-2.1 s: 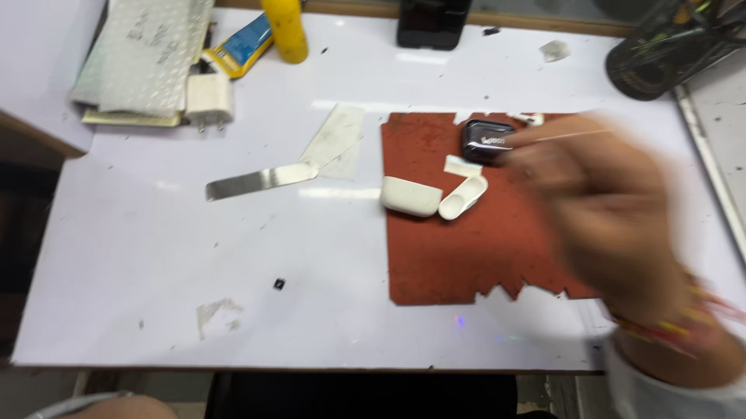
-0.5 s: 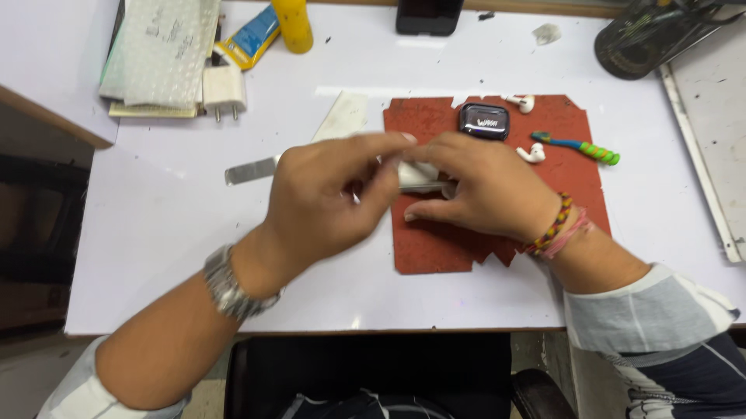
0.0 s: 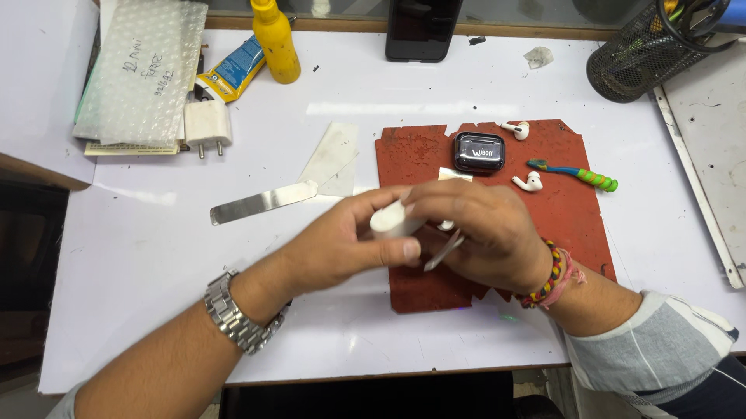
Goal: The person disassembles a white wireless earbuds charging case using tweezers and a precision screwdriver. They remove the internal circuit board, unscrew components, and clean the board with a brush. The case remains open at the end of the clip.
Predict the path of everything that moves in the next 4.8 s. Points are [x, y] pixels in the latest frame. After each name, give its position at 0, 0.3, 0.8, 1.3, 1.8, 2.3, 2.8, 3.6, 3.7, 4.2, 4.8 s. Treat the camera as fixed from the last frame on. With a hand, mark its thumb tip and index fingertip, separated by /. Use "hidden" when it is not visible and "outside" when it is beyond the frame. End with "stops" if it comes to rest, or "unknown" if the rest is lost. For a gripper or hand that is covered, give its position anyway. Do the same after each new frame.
metal tweezers: [445, 249] [468, 251] [494, 219] [495, 236] [492, 252] [493, 301] [503, 258] [504, 217] [500, 221] [487, 296] [509, 246]
white earbud case shell: [394, 221] [386, 238] [390, 247] [393, 252] [396, 254] [392, 249] [397, 257] [390, 259] [391, 261] [385, 242] [386, 247]
white case insert with green circuit board and battery: hidden [387, 237] [390, 246] [394, 252] [397, 253] [393, 247] [398, 256] [390, 258] [391, 259] [384, 240] [388, 247]
left hand: [409, 242]/[427, 200] [399, 268]/[420, 224] [400, 274]/[415, 241] [400, 277]/[416, 245] [412, 275]/[417, 245] [421, 274]/[423, 251] [411, 283]/[426, 257] [399, 284]/[417, 261] [397, 284]/[416, 263] [414, 269]/[417, 251] [386, 265]/[404, 227]
right hand: [415, 240]/[416, 210] [438, 240]/[423, 222] [451, 241]/[448, 228] [438, 262]/[441, 246] [429, 278]/[426, 261] [412, 297]/[412, 281] [431, 283]/[432, 266] [440, 254]/[438, 240] [437, 257]/[435, 241] [416, 269]/[415, 263] [432, 249]/[437, 237]

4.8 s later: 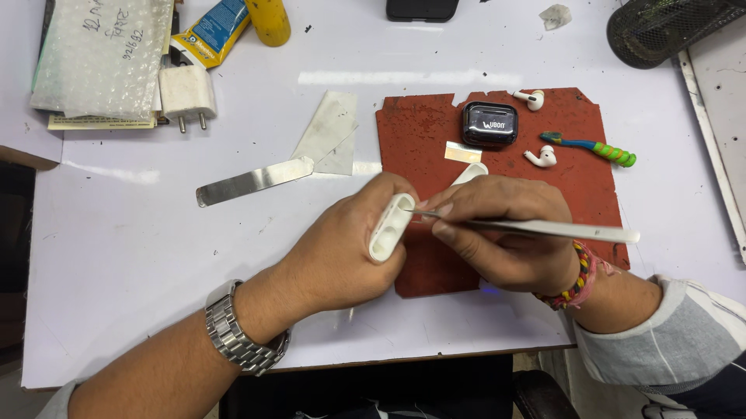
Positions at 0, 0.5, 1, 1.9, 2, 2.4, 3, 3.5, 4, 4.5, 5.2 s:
metal tweezers: [525, 226] [521, 186] [507, 218] [499, 219] [499, 213] [499, 213] [497, 212] [502, 241] [500, 233] [500, 215] [507, 253]
white earbud case shell: [389, 227] [390, 201] [394, 199] [391, 229] [392, 232] [394, 231] [395, 232] [399, 236] [400, 243] [398, 245] [398, 238]
white case insert with green circuit board and battery: [392, 227] [396, 201] [397, 198] [391, 229] [392, 232] [394, 231] [395, 232] [399, 236] [400, 243] [398, 245] [398, 238]
left hand: [390, 246]/[408, 205] [421, 242]/[397, 155] [417, 228]/[398, 182] [420, 244]/[426, 219] [416, 248]/[425, 222] [415, 255]/[428, 221] [412, 257]/[428, 221] [427, 255]/[431, 223] [422, 262]/[430, 229] [406, 266]/[434, 232] [427, 261]/[433, 222]
right hand: [440, 229]/[446, 216] [449, 206]/[457, 180] [428, 221]/[437, 201] [437, 241]/[440, 232] [437, 240]/[439, 230] [442, 238]/[444, 230] [441, 237]/[443, 233] [432, 268]/[434, 257] [431, 268]/[433, 260] [435, 253]/[436, 244] [428, 274]/[432, 262]

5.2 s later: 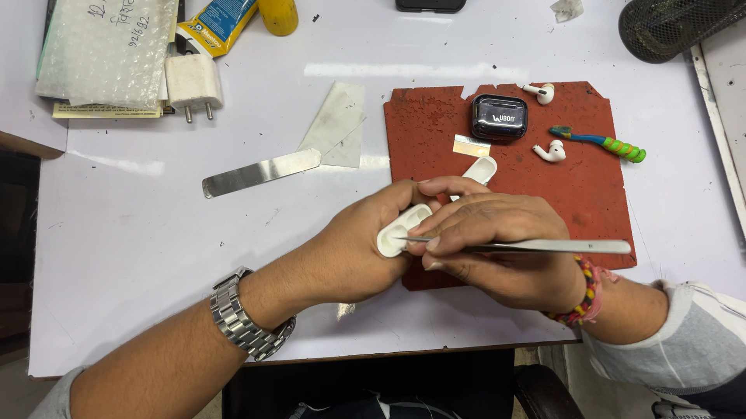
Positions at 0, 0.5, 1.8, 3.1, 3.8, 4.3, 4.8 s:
metal tweezers: [515, 246] [515, 274] [518, 235] [521, 262] [549, 228] [547, 207] [543, 212]
white earbud case shell: [403, 230] [406, 230] [406, 227] [410, 234] [399, 208] [393, 203] [392, 207]
white case insert with green circuit board and battery: [403, 230] [406, 229] [406, 227] [410, 234] [401, 207] [393, 200] [393, 204]
left hand: [433, 253]/[439, 214] [442, 263]/[456, 215] [436, 249]/[443, 207] [446, 263]/[454, 210] [407, 247]/[404, 159] [431, 224]/[386, 180] [426, 221]/[416, 192]
right hand: [434, 266]/[439, 254] [437, 281]/[439, 267] [435, 254]/[438, 247] [428, 279]/[435, 262] [466, 222]/[469, 211] [466, 209]/[471, 195] [456, 213]/[461, 195]

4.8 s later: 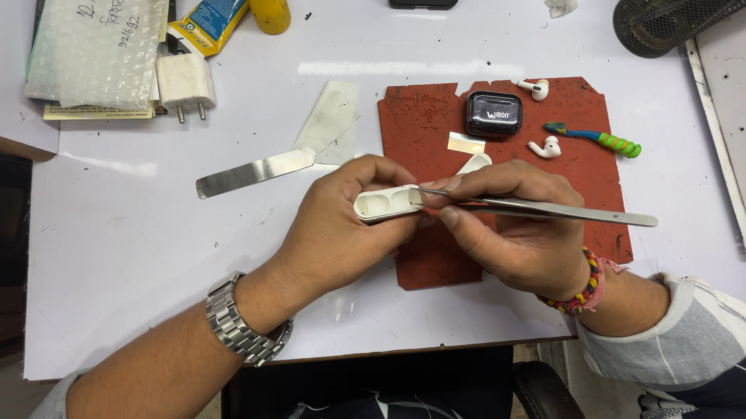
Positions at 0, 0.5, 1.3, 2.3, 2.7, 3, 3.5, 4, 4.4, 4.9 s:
metal tweezers: [539, 208] [518, 192] [496, 193] [464, 252] [478, 271] [510, 238] [513, 208] [517, 208] [502, 228] [489, 273]
white earbud case shell: [388, 205] [384, 200] [388, 201] [396, 217] [393, 218] [380, 190] [346, 149] [338, 154] [330, 158] [330, 158]
white case insert with green circuit board and battery: [388, 203] [384, 197] [388, 198] [396, 212] [401, 207] [413, 194] [421, 187] [424, 189] [413, 190] [417, 208]
left hand: [422, 219]/[411, 190] [415, 209]/[414, 191] [414, 204]/[410, 188] [421, 225]/[401, 134] [416, 229]/[396, 124] [404, 212]/[398, 131] [402, 203]/[383, 132] [434, 243]/[421, 141] [420, 241]/[417, 140] [420, 258]/[436, 153]
right hand: [452, 210]/[456, 192] [441, 205]/[441, 190] [429, 211]/[423, 194] [416, 218]/[408, 193] [417, 226]/[414, 193] [432, 206]/[422, 184] [444, 189]/[419, 182] [447, 187]/[425, 183] [437, 207]/[424, 190] [430, 256]/[432, 185]

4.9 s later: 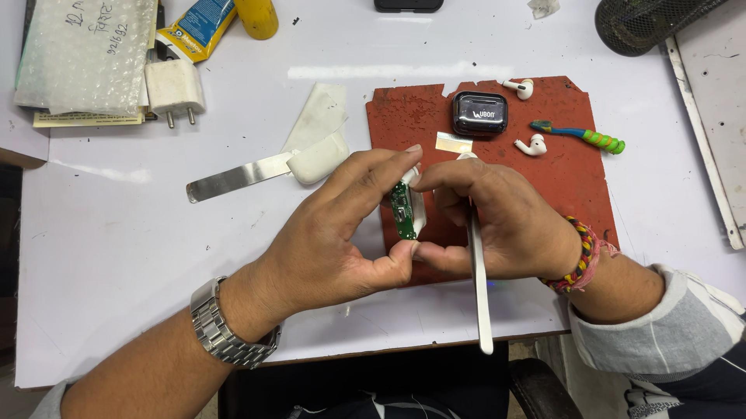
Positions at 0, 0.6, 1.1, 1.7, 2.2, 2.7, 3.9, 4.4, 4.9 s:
metal tweezers: [479, 270] [478, 278] [463, 282] [492, 262] [476, 269] [491, 279] [443, 250] [432, 236] [440, 224]
white case insert with green circuit board and battery: [407, 207] [414, 220] [414, 219] [405, 206] [394, 190] [394, 195] [394, 200] [390, 195] [378, 183]
left hand: [411, 257]/[422, 153] [409, 266]/[437, 170] [406, 266]/[438, 171] [395, 250]/[424, 156] [389, 237]/[408, 139] [381, 242]/[412, 147] [403, 241]/[410, 158] [396, 231]/[410, 160] [380, 214]/[402, 138]
right hand: [421, 255]/[421, 184] [421, 246]/[439, 200] [420, 254]/[461, 222] [427, 235]/[443, 204] [423, 220]/[428, 199] [431, 212]/[439, 200] [418, 207]/[412, 187] [412, 210]/[404, 182] [422, 200]/[417, 159]

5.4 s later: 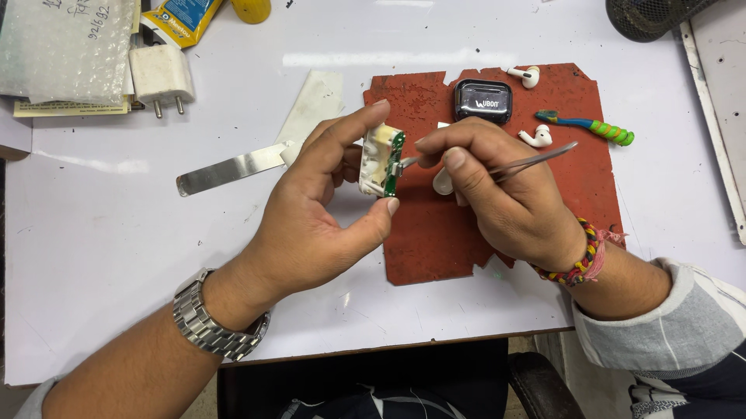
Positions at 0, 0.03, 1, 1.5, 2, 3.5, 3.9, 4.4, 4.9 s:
metal tweezers: [527, 163] [525, 164] [445, 212] [428, 243] [425, 250] [449, 263] [465, 256] [494, 169] [498, 152]
white case insert with green circuit board and battery: [381, 162] [382, 161] [371, 171] [383, 189] [391, 196] [368, 181] [346, 151] [383, 172] [384, 163]
small white adhesive strip: hidden hidden hidden hidden hidden [412, 216] [420, 216] [420, 160] [415, 168]
left hand: [386, 210]/[387, 109] [385, 210]/[386, 109] [378, 216]/[388, 119] [386, 230]/[407, 141] [400, 237]/[420, 154] [384, 207]/[397, 143] [367, 177]/[371, 111] [391, 200]/[400, 130] [394, 202]/[396, 111]
right hand: [456, 159]/[426, 149] [455, 159]/[425, 149] [414, 225]/[415, 190] [403, 252]/[411, 214] [402, 261]/[426, 228] [412, 235]/[431, 216] [423, 230]/[443, 212] [445, 184]/[438, 158] [438, 197]/[431, 167]

